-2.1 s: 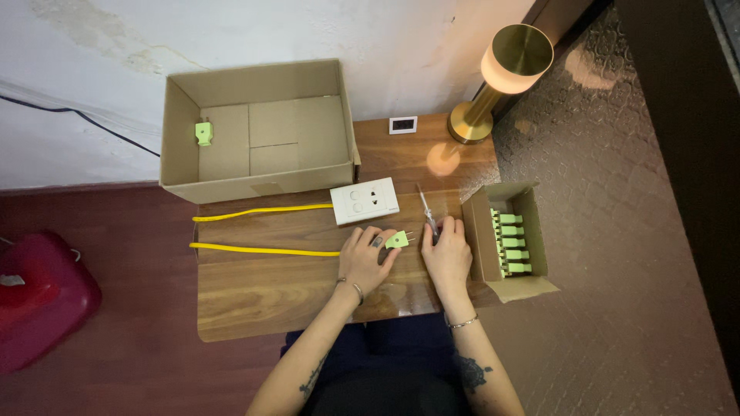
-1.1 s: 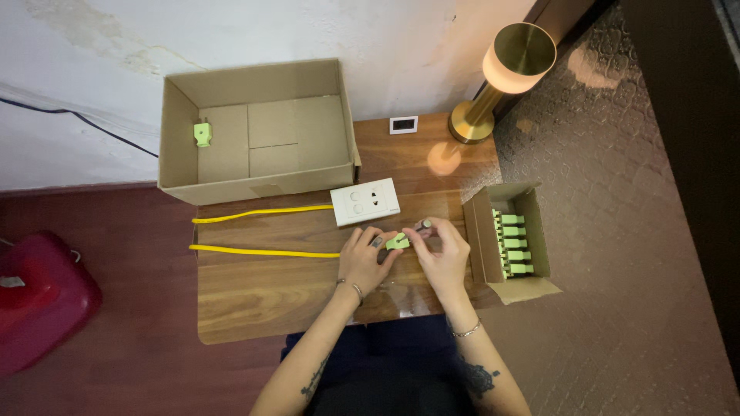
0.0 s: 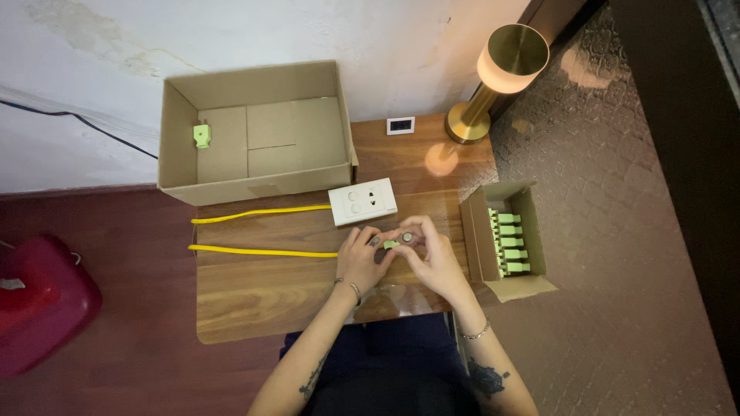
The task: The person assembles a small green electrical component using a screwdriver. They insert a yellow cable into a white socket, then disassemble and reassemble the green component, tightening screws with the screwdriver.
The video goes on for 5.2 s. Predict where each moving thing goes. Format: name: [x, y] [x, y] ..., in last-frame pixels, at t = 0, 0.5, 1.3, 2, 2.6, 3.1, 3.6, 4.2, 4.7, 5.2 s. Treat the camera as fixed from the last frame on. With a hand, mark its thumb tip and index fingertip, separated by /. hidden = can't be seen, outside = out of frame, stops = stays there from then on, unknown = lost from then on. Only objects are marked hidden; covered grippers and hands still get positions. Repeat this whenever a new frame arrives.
right hand: [394, 245]/[399, 223] [406, 229]/[392, 224] [393, 236]/[387, 215] [401, 233]/[389, 218] [391, 237]/[391, 229] [387, 244]/[394, 227] [400, 232]/[388, 222] [389, 239]/[393, 231] [387, 244]/[391, 215] [400, 231]/[386, 219]

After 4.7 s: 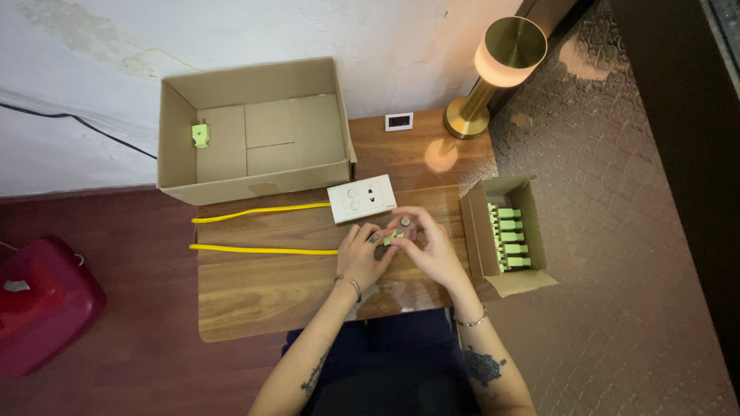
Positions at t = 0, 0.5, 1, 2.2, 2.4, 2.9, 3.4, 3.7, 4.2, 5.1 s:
clear-handled screwdriver: [402, 225] [401, 225] [402, 230] [431, 202] stops
green plug cover: [391, 238] [392, 238] [391, 239] [396, 237] [397, 237] [395, 249] [394, 250] [401, 236] [403, 230] [402, 222]
metal plug prong: hidden hidden hidden [410, 236] hidden hidden hidden hidden [410, 252] [410, 252]
left hand: [392, 247]/[389, 233] [394, 245]/[389, 231] [393, 246]/[390, 232] [395, 246]/[389, 232] [396, 246]/[389, 231] [391, 261]/[389, 243] [373, 259]/[374, 253] stops
right hand: [386, 240]/[390, 211] [399, 227]/[385, 215] [392, 232]/[393, 221] [422, 233]/[421, 223] [412, 240]/[409, 229] [395, 255]/[395, 241] [396, 258]/[394, 242] [402, 246]/[403, 229] [407, 233]/[400, 221] [409, 232]/[402, 227]

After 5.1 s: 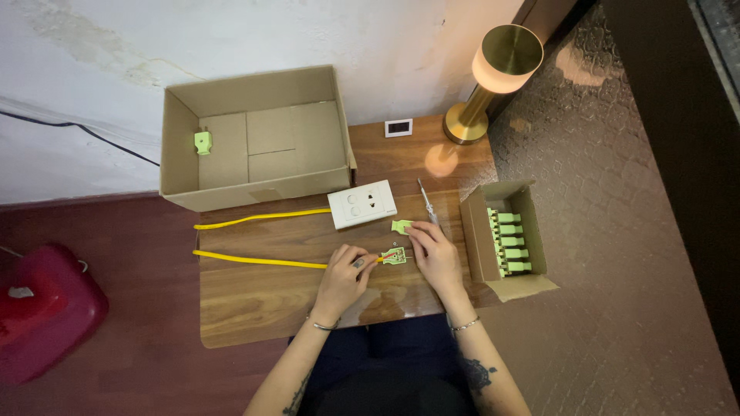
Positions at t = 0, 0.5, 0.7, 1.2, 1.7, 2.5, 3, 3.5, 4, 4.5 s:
left hand: [373, 262]/[374, 259] [372, 261]/[374, 259] [372, 261]/[374, 259] [372, 261]/[373, 259] [373, 261]/[374, 259] [372, 261]/[374, 259] [373, 261]/[374, 259] [373, 261]/[374, 259] [356, 245]/[362, 241] [363, 229]/[369, 226]
right hand: [409, 237]/[401, 231] [411, 249]/[407, 248] [410, 250]/[407, 251] [414, 245]/[412, 244] [414, 243]/[413, 240] [408, 261]/[407, 259] [413, 248]/[412, 246] [399, 262]/[399, 248] stops

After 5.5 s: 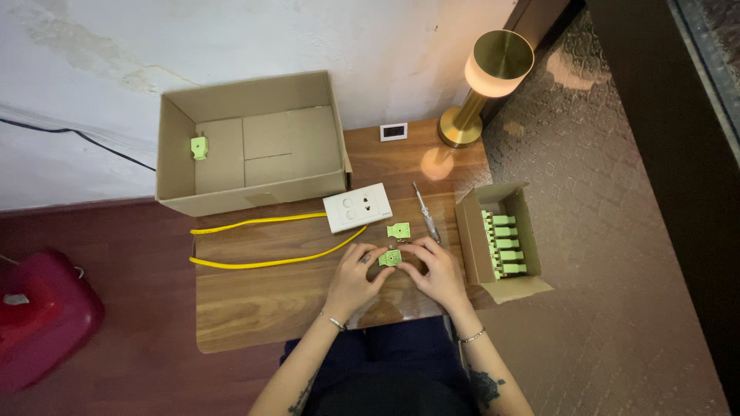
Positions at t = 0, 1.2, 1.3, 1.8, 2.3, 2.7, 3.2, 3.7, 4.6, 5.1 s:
green plug cover: [399, 231] [399, 231] [399, 231] [399, 231] [399, 231] [399, 231] [399, 231] [396, 230] [399, 231] [397, 249]
right hand: [395, 264]/[396, 250] [402, 260]/[401, 259] [402, 260]/[401, 259] [411, 248]/[409, 247] [408, 247]/[407, 246] [405, 253]/[403, 252] [408, 249]/[403, 247] [397, 239]/[393, 229] [398, 240]/[399, 222] [396, 258]/[392, 238]

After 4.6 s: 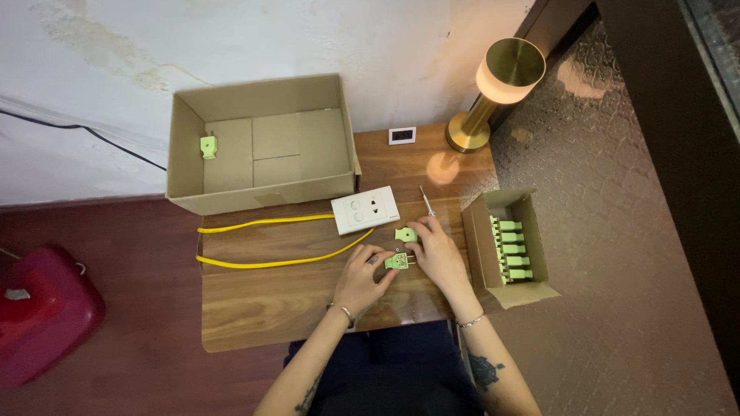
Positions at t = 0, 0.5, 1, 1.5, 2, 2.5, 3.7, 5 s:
green plug cover: [406, 235] [404, 252] [396, 261] [395, 265] [400, 265] [397, 265] [396, 264] [402, 262]
left hand: [392, 270]/[391, 255] [385, 272]/[388, 246] [381, 272]/[387, 248] [389, 270]/[387, 257] [390, 266]/[389, 261] [381, 261]/[390, 254] [382, 253]/[377, 251] [391, 269]/[390, 262]
right hand: [404, 243]/[405, 226] [402, 261]/[399, 241] [393, 270]/[393, 252] [392, 271]/[392, 257] [399, 268]/[400, 260] [400, 271]/[401, 268] stops

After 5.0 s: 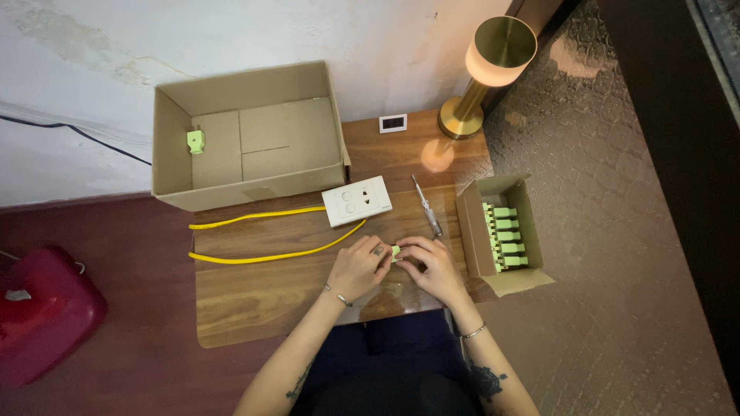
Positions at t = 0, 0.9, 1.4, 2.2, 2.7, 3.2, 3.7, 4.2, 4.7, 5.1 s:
clear-handled screwdriver: [427, 206] [427, 206] [427, 206] [427, 206] [427, 206] [427, 206] [427, 206] [426, 204] [426, 227] [419, 254]
green plug cover: [395, 253] [392, 255] [393, 256] [384, 233] stops
green plug base: [395, 252] [392, 253] [393, 257] [384, 236] stops
metal plug prong: hidden hidden [405, 253] [388, 223] hidden hidden hidden [392, 223] stops
metal plug prong: hidden hidden [405, 259] [394, 226] hidden hidden hidden [398, 226] stops
left hand: [385, 260]/[383, 253] [385, 266]/[386, 255] [377, 262]/[380, 257] [379, 243]/[377, 233] [383, 247]/[382, 236] [383, 247]/[383, 236] [384, 245]/[383, 234] [381, 242]/[380, 231] stops
right hand: [394, 261]/[395, 259] [394, 261]/[395, 258] [392, 264]/[395, 246] [393, 246]/[393, 243] [391, 243]/[392, 240] [387, 242]/[393, 240] [388, 240]/[390, 240] [419, 225]/[432, 211] [428, 238]/[431, 229] [421, 261]/[419, 253]

